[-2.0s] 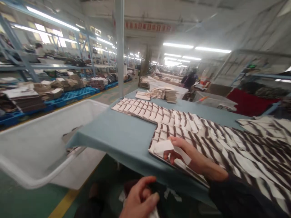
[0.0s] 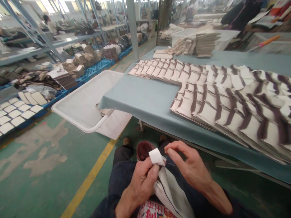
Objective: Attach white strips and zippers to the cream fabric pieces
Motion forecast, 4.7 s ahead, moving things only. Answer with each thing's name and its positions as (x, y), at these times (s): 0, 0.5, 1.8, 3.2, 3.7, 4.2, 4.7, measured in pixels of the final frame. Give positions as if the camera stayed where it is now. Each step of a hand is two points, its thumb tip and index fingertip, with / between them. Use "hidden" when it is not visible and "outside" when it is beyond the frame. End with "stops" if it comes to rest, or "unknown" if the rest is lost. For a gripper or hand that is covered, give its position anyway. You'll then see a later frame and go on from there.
white fabric strip: (156, 157) (152, 154) (146, 156) (160, 164) (159, 172) stops
cream fabric pouch with brown zipper: (167, 188) (161, 187) (154, 183) (149, 180) (144, 178) stops
left hand: (157, 164)/(166, 161) (157, 162)/(163, 173) (146, 159)/(149, 166) (139, 169)/(135, 185) (145, 163)/(143, 180) stops
right hand: (170, 150)/(167, 153) (153, 156)/(151, 160) (151, 158)/(148, 152) (156, 161)/(157, 166) (151, 167)/(152, 174) stops

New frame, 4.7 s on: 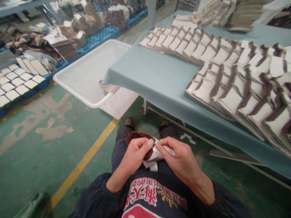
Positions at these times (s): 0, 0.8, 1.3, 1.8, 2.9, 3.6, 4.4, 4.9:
white fabric strip: (166, 150) (163, 149) (163, 148) (163, 148) (158, 159) (168, 171) (161, 173) (159, 172)
cream fabric pouch with brown zipper: (152, 154) (151, 154) (150, 153) (151, 152) (151, 160) (156, 163) (155, 169) (157, 170)
left hand: (154, 140)/(149, 154) (153, 139)/(147, 152) (151, 140)/(148, 151) (152, 150)/(153, 150) (149, 150)/(152, 152) (153, 142)/(161, 145) (149, 152)/(159, 155) (153, 151)/(150, 157)

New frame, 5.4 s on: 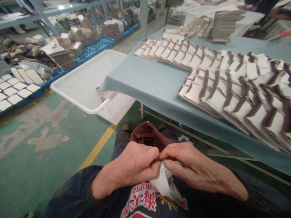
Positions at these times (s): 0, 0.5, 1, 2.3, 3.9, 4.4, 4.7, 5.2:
white fabric strip: (162, 180) (167, 179) (170, 180) (151, 164) (148, 156) hidden hidden hidden
cream fabric pouch with brown zipper: (165, 179) (169, 182) (171, 187) (156, 169) (136, 140) hidden hidden hidden
stack of overlapping cream fabric pieces: (191, 78) (191, 78) (191, 78) (191, 78) (191, 78) (191, 78) (191, 78) (199, 74)
left hand: (157, 160)/(150, 168) (160, 164)/(149, 169) (163, 163)/(152, 168) (144, 150)/(139, 162) (143, 153)/(135, 158) unknown
right hand: (163, 160)/(163, 167) (158, 153)/(164, 159) (162, 156)/(162, 159) (152, 141)/(159, 150) (147, 143)/(149, 151) unknown

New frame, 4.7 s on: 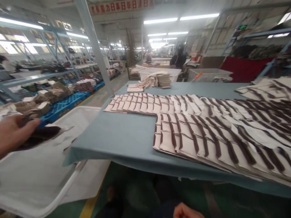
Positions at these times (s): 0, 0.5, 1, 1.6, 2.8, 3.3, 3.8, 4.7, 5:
cream fabric piece with brown edging: (158, 142) (166, 141) (161, 151) (154, 167) outside outside outside outside outside
stack of overlapping cream fabric pieces: (159, 125) (166, 124) (158, 129) (151, 140) (155, 141) stops

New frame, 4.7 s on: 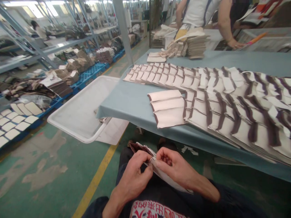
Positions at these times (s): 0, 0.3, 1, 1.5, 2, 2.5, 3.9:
cream fabric piece with brown edging: (159, 170) (162, 173) (161, 180) (164, 182) (162, 178) (163, 179) (147, 173)
left hand: (151, 165)/(152, 168) (153, 165)/(152, 172) (152, 165)/(150, 172) (155, 166)/(150, 172) (151, 163)/(150, 168) (153, 165)/(153, 171) (146, 165)/(140, 177)
right hand: (153, 162)/(158, 165) (154, 162)/(159, 165) (151, 166)/(157, 168) (156, 165)/(158, 170) (156, 161)/(157, 164) (157, 163)/(156, 163) (149, 179)/(151, 185)

